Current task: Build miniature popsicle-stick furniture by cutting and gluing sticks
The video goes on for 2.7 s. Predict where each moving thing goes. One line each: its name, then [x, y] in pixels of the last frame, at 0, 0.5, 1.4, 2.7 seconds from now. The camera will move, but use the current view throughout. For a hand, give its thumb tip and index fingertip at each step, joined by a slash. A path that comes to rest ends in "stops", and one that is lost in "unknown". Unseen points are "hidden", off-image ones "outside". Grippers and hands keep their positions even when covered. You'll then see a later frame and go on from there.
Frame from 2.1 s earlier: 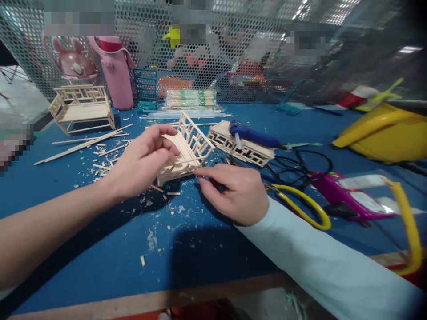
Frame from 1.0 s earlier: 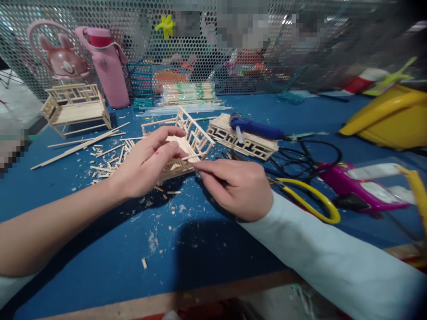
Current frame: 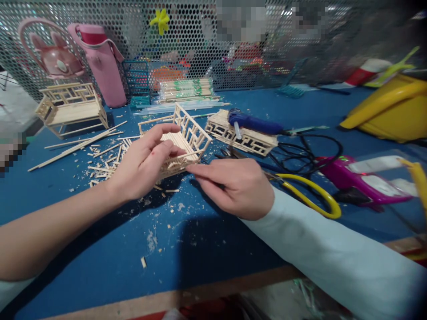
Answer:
left hand: [187, 144]/[197, 132] [185, 144]/[195, 130] [189, 171]/[196, 136] [195, 166]/[190, 127]
right hand: [214, 176]/[199, 170] [209, 180]/[196, 166] [220, 166]/[223, 171] [224, 161]/[224, 149]

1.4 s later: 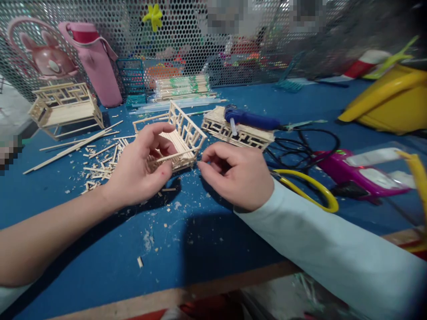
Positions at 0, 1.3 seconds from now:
left hand: [185, 169]/[191, 134] [191, 165]/[185, 126]
right hand: [216, 164]/[219, 169] [220, 159]/[220, 146]

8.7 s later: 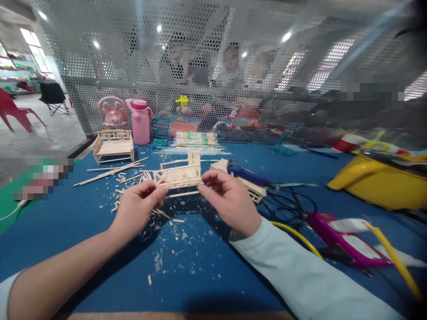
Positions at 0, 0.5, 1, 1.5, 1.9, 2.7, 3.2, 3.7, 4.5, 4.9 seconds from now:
left hand: [185, 188]/[183, 192] [170, 177]/[167, 181] [173, 177]/[167, 173] [177, 169]/[176, 162] [185, 176]/[182, 171] [174, 181]/[181, 169] [183, 206]/[183, 180] [185, 194]/[182, 191] [185, 192]/[183, 188] [185, 199]/[187, 192]
right hand: [213, 189]/[215, 184] [218, 189]/[224, 183] [219, 191]/[222, 183] [220, 191]/[222, 182] [219, 192]/[220, 184] [220, 203]/[217, 199] [212, 197]/[215, 196] [218, 189]/[220, 187] [215, 207]/[219, 177] [210, 210]/[222, 223]

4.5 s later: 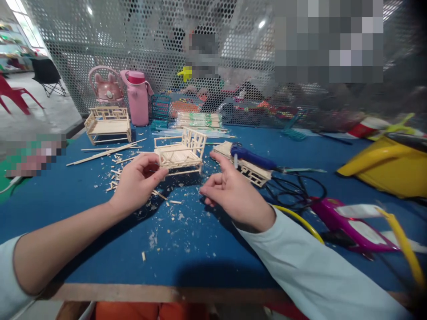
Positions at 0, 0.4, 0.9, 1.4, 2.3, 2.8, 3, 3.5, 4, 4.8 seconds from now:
left hand: [183, 173]/[181, 169] [184, 181]/[186, 174] [188, 182]/[186, 160] [228, 265]/[213, 263] [199, 200]/[202, 203] [199, 206]/[186, 215] [197, 184]/[193, 162] [203, 174]/[204, 143] [203, 170]/[204, 146] [202, 172]/[206, 148]
right hand: [215, 189]/[220, 159] [209, 192]/[221, 205] [215, 209]/[242, 209] [294, 160]/[299, 177] [200, 197]/[215, 204] [213, 178]/[214, 187] [215, 175]/[208, 169] [207, 172]/[202, 168] stops

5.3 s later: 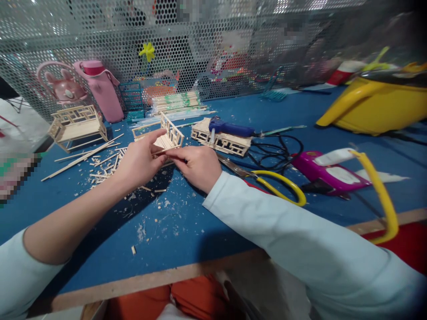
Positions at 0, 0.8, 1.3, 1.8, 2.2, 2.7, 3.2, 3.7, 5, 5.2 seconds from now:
unfinished miniature stick bench with lattice back: [161, 140] [160, 140] [160, 140] [160, 141] [155, 148] stops
left hand: [181, 159]/[181, 134] [175, 160]/[177, 133] [181, 160]/[179, 135] [177, 166]/[179, 134] [136, 150]/[138, 132] [103, 149]/[108, 153] [132, 161]/[131, 170] [133, 177]/[138, 175] [120, 184]/[123, 190] [113, 188]/[120, 193]
right hand: [187, 160]/[179, 156] [192, 153]/[183, 151] [197, 152]/[191, 152] [197, 156]/[191, 156] [188, 173]/[185, 173] [150, 197]/[145, 199] [150, 190]/[151, 194] [159, 194]/[162, 191] [160, 200]/[162, 203] [160, 202]/[162, 204]

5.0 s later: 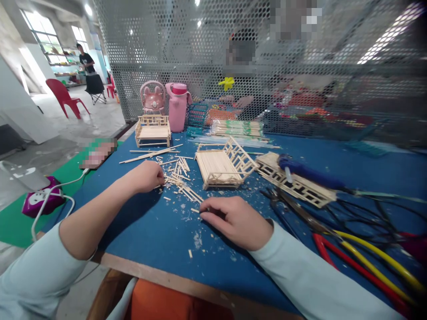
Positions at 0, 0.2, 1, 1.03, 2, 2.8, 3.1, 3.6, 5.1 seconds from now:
left hand: [176, 184]/[176, 189] [170, 185]/[173, 191] [174, 180]/[171, 187] [173, 179]/[170, 186] [175, 182]/[172, 187] [213, 192]/[224, 193] [225, 202]/[226, 182] [239, 190]/[237, 177] [237, 179]/[238, 162]
right hand: [215, 213]/[214, 216] [214, 215]/[213, 217] [212, 216]/[209, 216] [212, 216]/[210, 215] [214, 215]/[211, 215] [237, 199]/[244, 207] [255, 207]/[249, 202] [247, 199]/[243, 203] [250, 185]/[247, 182]

